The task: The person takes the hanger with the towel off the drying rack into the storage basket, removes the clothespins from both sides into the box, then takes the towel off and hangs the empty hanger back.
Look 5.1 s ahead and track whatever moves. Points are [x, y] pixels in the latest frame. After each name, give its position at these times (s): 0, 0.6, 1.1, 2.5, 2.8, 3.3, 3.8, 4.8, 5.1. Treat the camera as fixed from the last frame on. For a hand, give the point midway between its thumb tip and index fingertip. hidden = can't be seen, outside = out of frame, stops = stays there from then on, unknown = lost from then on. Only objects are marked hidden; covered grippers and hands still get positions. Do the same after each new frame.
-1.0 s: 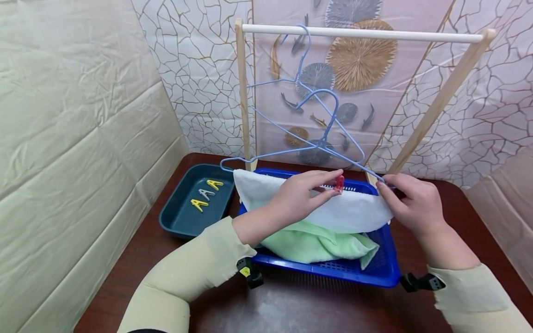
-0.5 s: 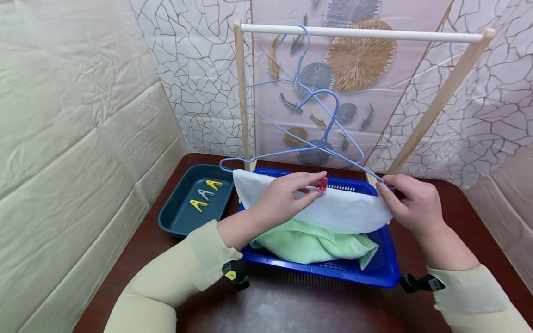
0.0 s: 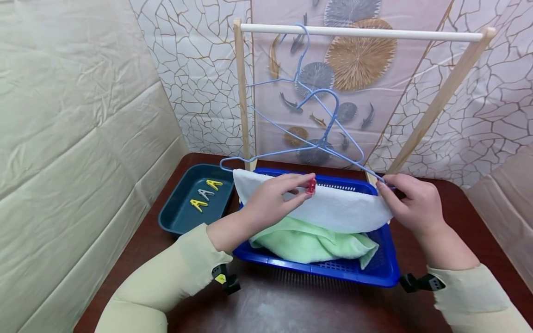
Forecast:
red clothespin: [311, 186] [296, 185] [275, 185] [225, 196] [218, 198] hidden hidden hidden hidden
left hand: [317, 186] [300, 186] [283, 185] [236, 195] [232, 197] [220, 207] [206, 216] stops

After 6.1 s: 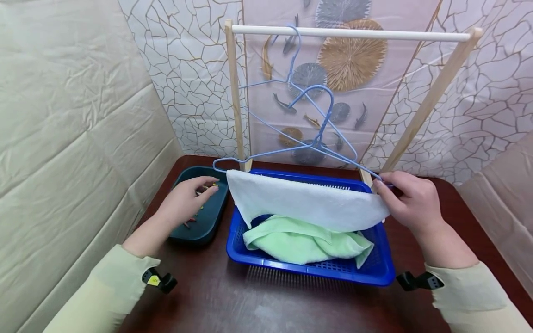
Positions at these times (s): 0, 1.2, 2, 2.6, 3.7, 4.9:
blue wire hanger: [316, 148] [320, 143] [324, 139] [330, 134] [328, 135] [325, 133]
left hand: [225, 186] [239, 178] [238, 178] [244, 181] [249, 190] [256, 201]
right hand: [380, 181] [382, 176] [385, 173] [389, 172] [386, 173] [383, 172]

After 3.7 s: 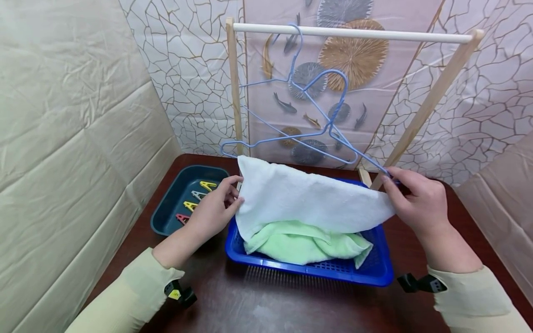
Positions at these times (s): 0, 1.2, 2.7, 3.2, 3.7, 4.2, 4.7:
left hand: [249, 190] [256, 200] [254, 202] [246, 184] [246, 166] [243, 163] [248, 168]

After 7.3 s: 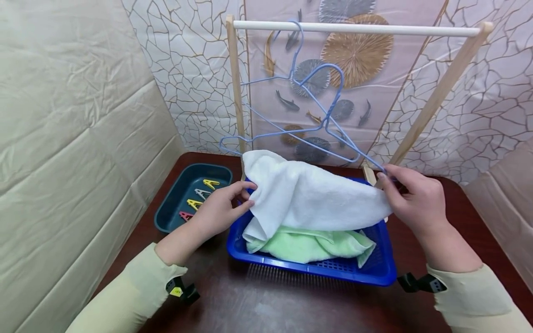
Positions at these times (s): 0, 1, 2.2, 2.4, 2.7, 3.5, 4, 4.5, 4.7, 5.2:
left hand: [261, 196] [265, 210] [259, 194] [258, 183] [267, 171] [268, 171] [268, 181] [269, 191] [269, 193] [270, 198]

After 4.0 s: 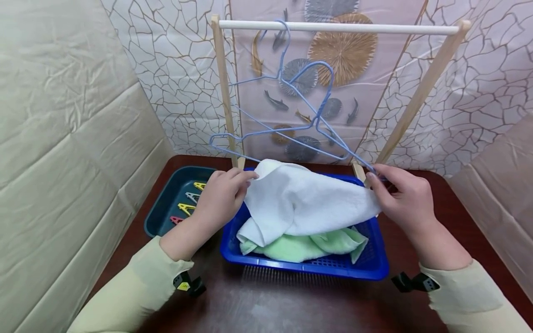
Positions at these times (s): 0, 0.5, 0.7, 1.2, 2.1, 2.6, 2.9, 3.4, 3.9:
white towel: [301, 202] [304, 202] [305, 202] [307, 201] [311, 201] [313, 202] [315, 202] [314, 208] [313, 232]
blue wire hanger: [315, 127] [317, 126] [317, 126] [318, 125] [322, 123] [327, 118] [333, 114] [326, 119] [328, 119]
left hand: [259, 181] [261, 192] [261, 194] [261, 198] [260, 202] [259, 204] [259, 205] [263, 205] [268, 202]

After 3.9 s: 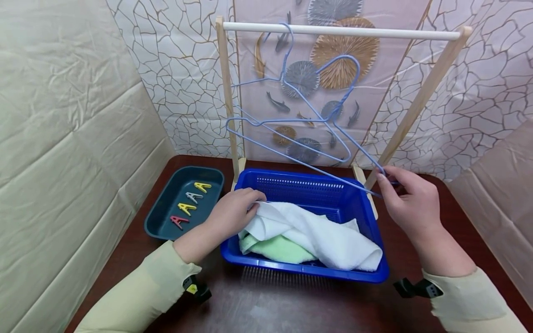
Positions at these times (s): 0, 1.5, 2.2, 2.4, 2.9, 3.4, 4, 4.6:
blue wire hanger: [330, 121] [442, 74] [368, 98] [362, 92] [353, 75] [345, 78] [340, 87] [340, 86]
left hand: [269, 203] [244, 159] [235, 119] [234, 115] [233, 107] [235, 106] [235, 108] [235, 119]
right hand: [381, 173] [470, 147] [420, 147] [416, 141] [407, 122] [397, 122] [387, 130] [390, 135]

